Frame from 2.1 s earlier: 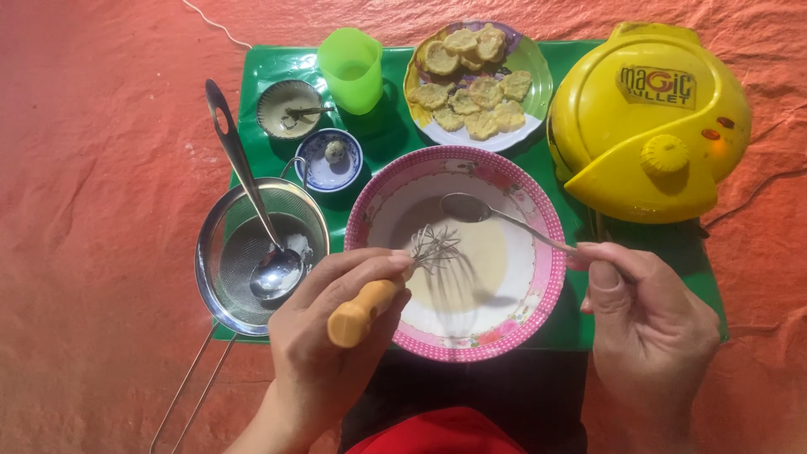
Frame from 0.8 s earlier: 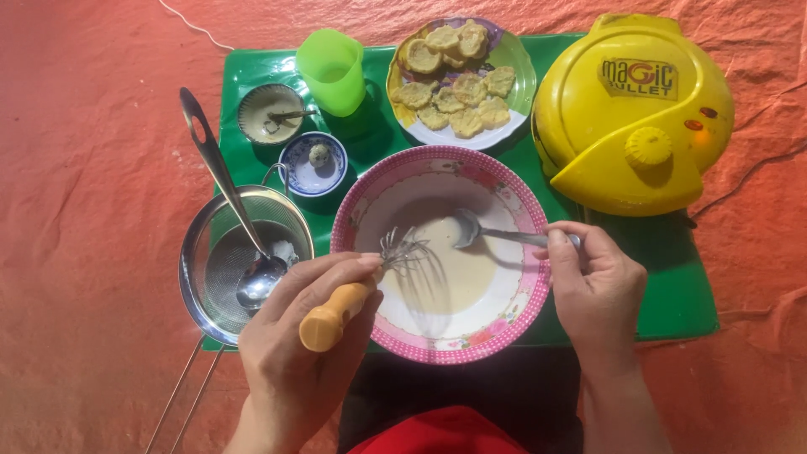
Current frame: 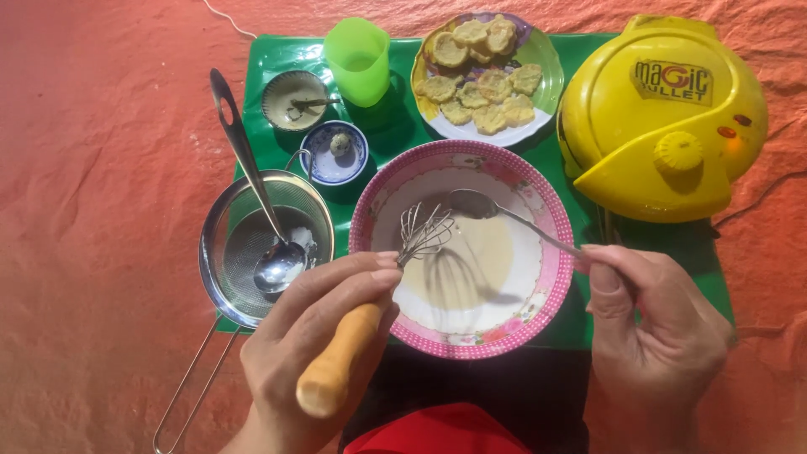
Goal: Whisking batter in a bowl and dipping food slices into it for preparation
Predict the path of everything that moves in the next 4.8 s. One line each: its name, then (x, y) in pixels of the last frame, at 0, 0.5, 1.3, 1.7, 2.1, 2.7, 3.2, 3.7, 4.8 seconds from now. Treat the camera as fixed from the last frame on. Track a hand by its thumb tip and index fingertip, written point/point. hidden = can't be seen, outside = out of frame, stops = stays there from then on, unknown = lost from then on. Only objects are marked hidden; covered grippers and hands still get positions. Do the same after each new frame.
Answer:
wire whisk with wooden handle: (377, 300) (404, 269) (388, 256) (380, 276) (377, 281) (392, 296) (396, 255) (386, 273) (376, 290)
small metal spoon: (525, 223) (503, 216) (532, 213) (524, 253) (528, 233) (518, 232) (523, 203) (506, 230) (513, 264)
left hand: (392, 303)/(392, 275) (413, 272)/(415, 253) (396, 259)/(398, 235) (387, 278)/(387, 255) (385, 286)/(382, 263) (413, 293)/(400, 272) (404, 258)/(403, 235) (396, 279)/(390, 259) (380, 299)/(376, 278)
right hand: (604, 258)/(587, 253) (534, 245)/(530, 231) (574, 221)/(567, 212) (581, 232)/(563, 236) (597, 232)/(579, 229) (577, 266)/(567, 256) (573, 214)/(567, 207) (559, 226)/(546, 220) (568, 248)/(551, 245)

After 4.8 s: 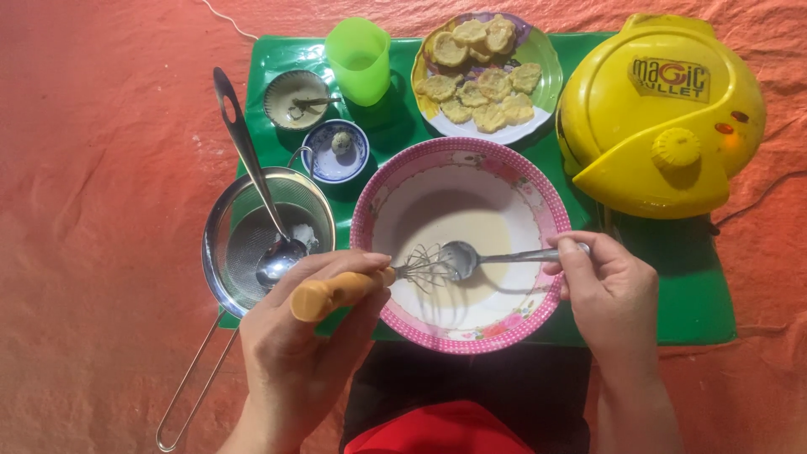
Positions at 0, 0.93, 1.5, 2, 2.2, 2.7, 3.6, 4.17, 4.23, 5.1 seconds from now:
wire whisk with wooden handle: (376, 279) (370, 287) (372, 288) (373, 300) (377, 300) (361, 301) (421, 265) (409, 262) (406, 268) (405, 237)
small metal spoon: (512, 257) (535, 232) (533, 225) (536, 255) (518, 263) (512, 252) (547, 218) (529, 236) (529, 238) (549, 199)
left hand: (380, 288)/(376, 266) (382, 293)/(374, 266) (382, 295)/(378, 267) (378, 308)/(380, 276) (381, 308)/(382, 277) (381, 300)/(371, 276) (430, 272)/(426, 246) (415, 267)/(416, 247) (416, 272)/(416, 252) (410, 233)/(415, 219)
right hand: (566, 241)/(550, 239) (586, 234)/(576, 227) (585, 229)/(579, 223) (593, 239)/(581, 236) (575, 244)/(562, 241) (572, 239)/(557, 235) (604, 226)/(593, 218) (578, 239)/(568, 230) (578, 242)/(566, 232) (591, 219)/(587, 205)

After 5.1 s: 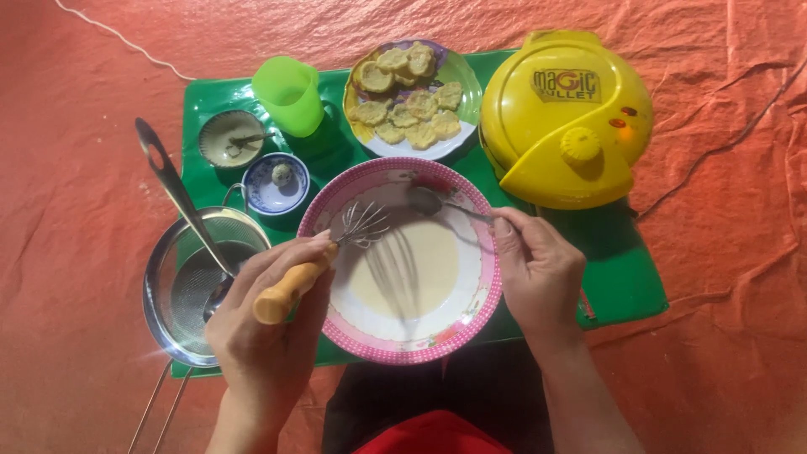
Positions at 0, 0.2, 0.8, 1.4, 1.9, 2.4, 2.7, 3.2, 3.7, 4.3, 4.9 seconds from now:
wire whisk with wooden handle: (318, 265) (326, 267) (290, 292) (301, 299) (302, 281) (302, 300) (291, 285) (321, 257) (291, 280) (287, 281) (302, 267)
small metal spoon: (462, 209) (453, 207) (465, 220) (444, 239) (454, 220) (449, 256) (419, 224) (414, 207) (443, 259) (420, 244) (409, 229)
left hand: (323, 260)/(324, 247) (337, 269)/(334, 251) (305, 293)/(300, 270) (310, 306)/(304, 292) (317, 281)/(308, 261) (310, 305)/(300, 286) (304, 286)/(296, 267) (322, 265)/(329, 235) (298, 280)/(291, 284) (294, 281)/(288, 264) (309, 265)/(298, 263)
right hand: (499, 223)/(494, 211) (492, 216)/(487, 205) (512, 223)/(504, 217) (491, 239)/(484, 234) (499, 223)/(494, 217) (494, 236)/(486, 236) (459, 231)/(453, 224) (440, 193)/(442, 187) (471, 221)/(464, 228) (462, 225)/(454, 229) (462, 247)/(454, 235)

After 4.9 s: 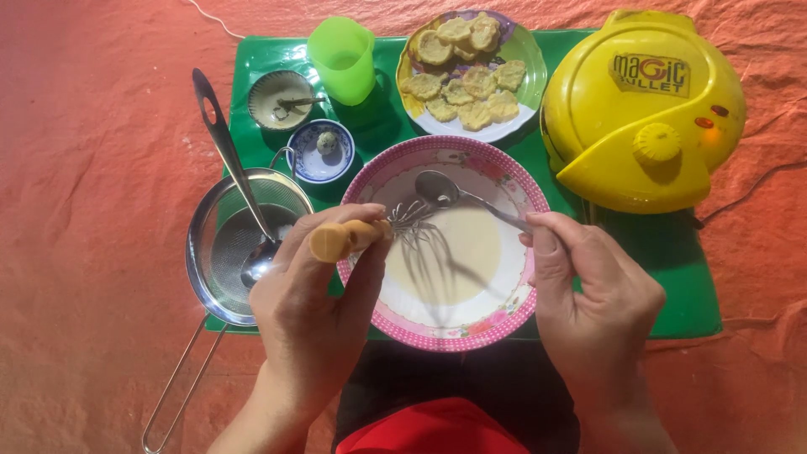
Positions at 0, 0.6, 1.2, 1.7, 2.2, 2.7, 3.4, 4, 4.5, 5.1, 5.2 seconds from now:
wire whisk with wooden handle: (373, 232) (383, 235) (374, 251) (373, 235) (374, 242) (377, 236) (352, 252) (365, 254) (371, 249) (372, 257) (370, 262)
small metal spoon: (484, 206) (496, 201) (493, 210) (504, 211) (482, 200) (478, 181) (517, 212) (505, 188) (520, 196) (509, 217) (498, 215)
left hand: (380, 231)/(371, 227) (384, 239)/(386, 226) (381, 253)/(380, 229) (380, 237)/(377, 221) (382, 247)/(383, 218) (380, 244)/(385, 215) (361, 257)/(362, 228) (371, 258)/(375, 231) (378, 253)/(382, 225) (380, 260)/(381, 231) (378, 264)/(381, 238)
right hand: (544, 231)/(533, 218) (542, 197)/(538, 190) (545, 205)/(534, 201) (548, 198)/(543, 196) (528, 200)/(524, 191) (510, 180)/(511, 170) (589, 203)/(577, 200) (568, 209)/(562, 204) (574, 187)/(564, 186) (575, 210)/(563, 204) (566, 217)/(554, 213)

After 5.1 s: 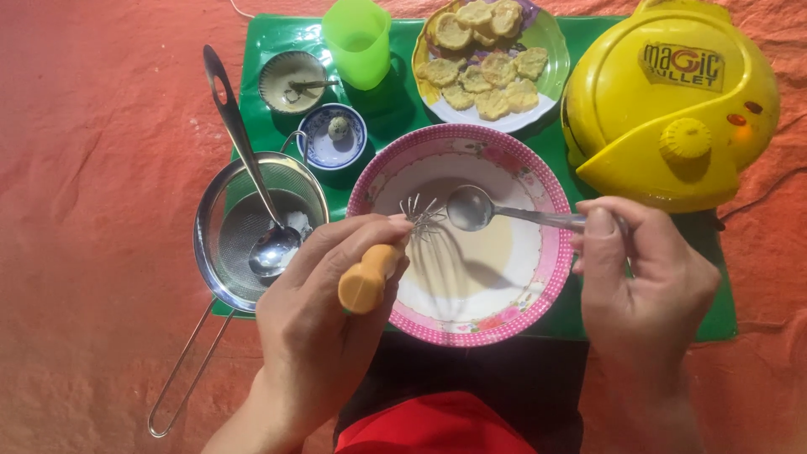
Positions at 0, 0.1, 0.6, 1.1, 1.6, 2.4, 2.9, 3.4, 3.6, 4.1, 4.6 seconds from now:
wire whisk with wooden handle: (387, 255) (385, 260) (390, 251) (399, 248) (385, 251) (398, 268) (367, 299) (384, 247) (369, 250) (362, 266) (368, 283)
small metal spoon: (530, 216) (519, 214) (507, 192) (527, 221) (508, 202) (519, 225) (520, 202) (513, 188) (540, 215) (519, 211) (518, 219)
left hand: (395, 259)/(398, 228) (394, 263)/(398, 235) (395, 254)/(399, 228) (406, 254)/(401, 233) (396, 254)/(397, 226) (406, 273)/(410, 248) (390, 302)/(393, 269) (393, 251)/(396, 225) (381, 258)/(378, 233) (381, 262)/(376, 245) (385, 280)/(386, 263)
right hand: (602, 212)/(588, 204) (593, 219)/(579, 214) (555, 207)/(548, 200) (580, 197)/(569, 198) (560, 215)/(550, 209) (575, 205)/(561, 206) (586, 225)/(579, 219) (567, 193)/(561, 186) (602, 199)/(590, 197) (589, 208)/(578, 201) (580, 233)/(571, 223)

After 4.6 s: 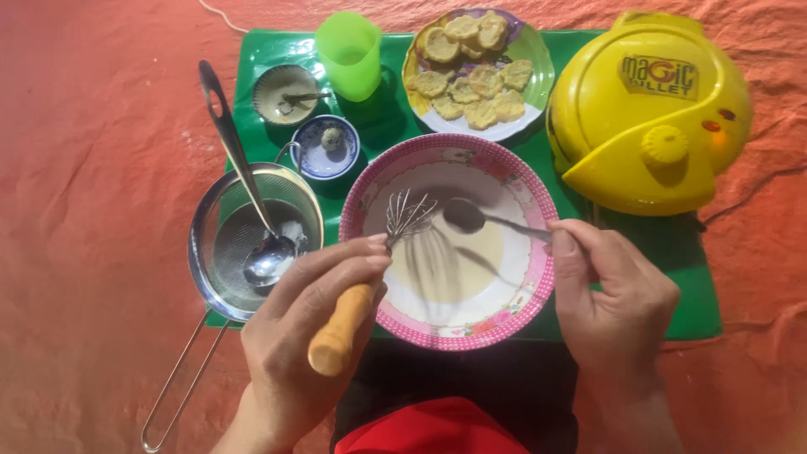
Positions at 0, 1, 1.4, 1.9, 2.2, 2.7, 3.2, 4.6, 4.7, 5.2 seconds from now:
wire whisk with wooden handle: (363, 285) (402, 244) (374, 269) (368, 298) (370, 287) (379, 264) (377, 262) (367, 283) (362, 282) (385, 251)
small metal spoon: (506, 223) (516, 191) (523, 233) (511, 225) (500, 206) (513, 211) (493, 212) (495, 222) (488, 207) (503, 186)
left hand: (379, 283)/(380, 266) (409, 249)/(417, 229) (386, 274)/(388, 251) (384, 302)/(385, 279) (382, 288)/(385, 265) (386, 267)/(386, 243) (385, 261)/(383, 240) (385, 283)/(383, 259) (382, 280)/(377, 255) (401, 251)/(396, 232)
right hand: (564, 235)/(556, 226) (570, 195)/(563, 188) (577, 217)/(563, 217) (569, 227)/(558, 219) (558, 229)/(552, 221) (567, 210)/(561, 200) (544, 211)/(536, 204) (552, 221)/(543, 216) (549, 218)/(541, 211) (555, 200)/(554, 193)

